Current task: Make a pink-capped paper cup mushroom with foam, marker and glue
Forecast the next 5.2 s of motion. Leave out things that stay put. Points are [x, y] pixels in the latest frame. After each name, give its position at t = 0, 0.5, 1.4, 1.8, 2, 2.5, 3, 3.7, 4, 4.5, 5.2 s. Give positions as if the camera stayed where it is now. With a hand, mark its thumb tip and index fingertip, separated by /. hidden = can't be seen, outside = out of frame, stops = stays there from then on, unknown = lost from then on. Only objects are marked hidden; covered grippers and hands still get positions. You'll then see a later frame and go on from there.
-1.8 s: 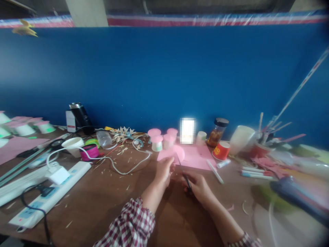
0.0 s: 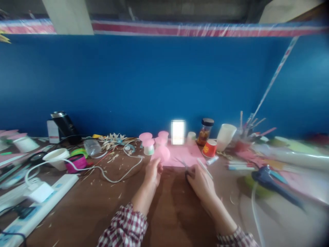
pink paper circle: [163, 155] [163, 155] [164, 155] [164, 156] [165, 156] [165, 156] [168, 157] [179, 164] stops
black-handled scissors: [186, 167] [192, 162] [192, 165] [191, 163] [192, 162] [192, 164] [194, 164] [191, 161] stops
left hand: [160, 157]/[159, 158] [162, 158]/[160, 159] [162, 158]/[160, 159] [162, 158]/[160, 160] [162, 158]/[160, 160] [163, 158]/[161, 161] [166, 160]/[163, 161] [178, 169]/[176, 169] [180, 168]/[179, 168] [181, 169]/[180, 166] [178, 167]/[179, 167]
right hand: [189, 174]/[191, 172] [189, 169]/[191, 167] [193, 170]/[194, 172] [192, 169]/[194, 169] [194, 170]/[195, 170] [193, 169]/[194, 170] [196, 168]/[196, 168] [183, 168]/[186, 172] [182, 168]/[184, 172] stops

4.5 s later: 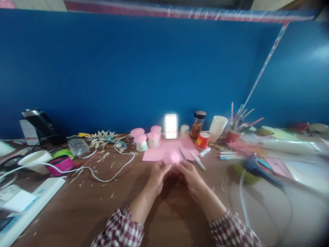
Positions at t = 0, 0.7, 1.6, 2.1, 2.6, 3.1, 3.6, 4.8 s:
pink paper circle: [172, 158] [173, 159] [173, 159] [173, 159] [171, 157] [173, 158] [169, 165] [171, 179]
left hand: [174, 164]/[174, 161] [171, 162]/[172, 162] [173, 164]/[173, 167] [173, 164]/[173, 167] [170, 161]/[168, 167] [174, 163]/[172, 169] [164, 165]/[161, 163] [168, 174]/[165, 172]
right hand: [174, 163]/[176, 167] [175, 164]/[176, 168] [174, 164]/[176, 168] [174, 165]/[176, 168] [179, 160]/[181, 162] [174, 164]/[178, 162] [170, 173]/[173, 166] [203, 153]/[202, 152]

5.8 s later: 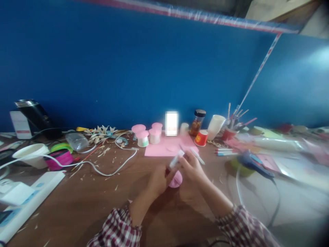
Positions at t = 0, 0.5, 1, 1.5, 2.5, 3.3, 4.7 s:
pink paper circle: [175, 180] [175, 180] [175, 180] [175, 180] [173, 178] [169, 180] [169, 180]
white glue stick: [176, 161] [178, 160] [193, 157] [192, 158] [182, 169] [178, 178] [178, 179]
small translucent glue cap: [172, 165] [164, 163] [157, 162] [151, 161] [151, 164] stops
left hand: [178, 169]/[175, 175] [180, 171]/[177, 182] [159, 163]/[158, 164] [152, 163]/[149, 162] [169, 190]/[174, 186] stops
right hand: [178, 154]/[180, 158] [180, 152]/[178, 159] [196, 150]/[192, 153] [193, 151]/[189, 155] [180, 174]/[180, 171] [178, 182]/[176, 174] [178, 182]/[175, 176]

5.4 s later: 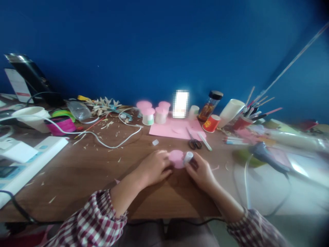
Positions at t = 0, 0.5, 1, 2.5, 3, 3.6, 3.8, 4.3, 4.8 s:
pink paper circle: [177, 159] [177, 159] [176, 159] [177, 159] [181, 152] [180, 145] stops
white glue stick: [188, 158] [190, 157] [188, 158] [208, 146] [210, 149] stops
left hand: [172, 171]/[176, 166] [172, 171]/[176, 166] [172, 171]/[177, 166] [172, 161]/[172, 156] [177, 156]/[172, 151] [179, 151]/[176, 152] [179, 150]/[176, 153] [181, 149]/[181, 152] [183, 149]/[182, 151]
right hand: [185, 163]/[183, 156] [185, 162]/[183, 155] [184, 162]/[182, 155] [210, 152]/[211, 147] [193, 149]/[190, 147] [185, 148]/[186, 152] [186, 149]/[185, 153] [188, 148]/[186, 150] [187, 148]/[185, 149]

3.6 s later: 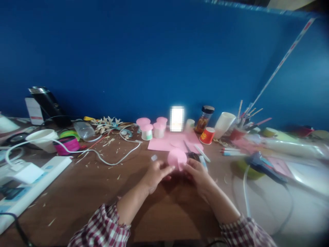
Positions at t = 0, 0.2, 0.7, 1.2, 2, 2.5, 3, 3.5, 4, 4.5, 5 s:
left hand: [176, 166]/[173, 166] [175, 164]/[174, 167] [177, 163]/[177, 167] [179, 164]/[179, 165] [179, 166]/[178, 165] [178, 167]/[177, 163] [177, 164]/[176, 161] [175, 162]/[175, 162] [178, 167]/[177, 164] [177, 166]/[176, 166] [180, 168]/[177, 171]
right hand: [181, 162]/[183, 166] [181, 163]/[182, 167] [184, 162]/[182, 164] [183, 162]/[182, 163] [182, 162]/[181, 164] [181, 163]/[179, 164] [178, 168]/[177, 162] [178, 168]/[177, 162] [178, 168]/[177, 162] [180, 166]/[179, 161] [180, 166]/[179, 160]

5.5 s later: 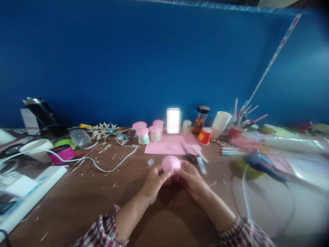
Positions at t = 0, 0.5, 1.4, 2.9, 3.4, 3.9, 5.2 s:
pink paper circle: [171, 164] [172, 163] [173, 163] [177, 135] [175, 135] [174, 136] [173, 141]
left hand: [173, 169]/[174, 168] [174, 171]/[175, 168] [173, 168]/[172, 171] [177, 184]/[176, 185] stops
right hand: [176, 168]/[177, 163] [176, 169]/[176, 163] [178, 167]/[178, 162] [179, 137]/[183, 134] unknown

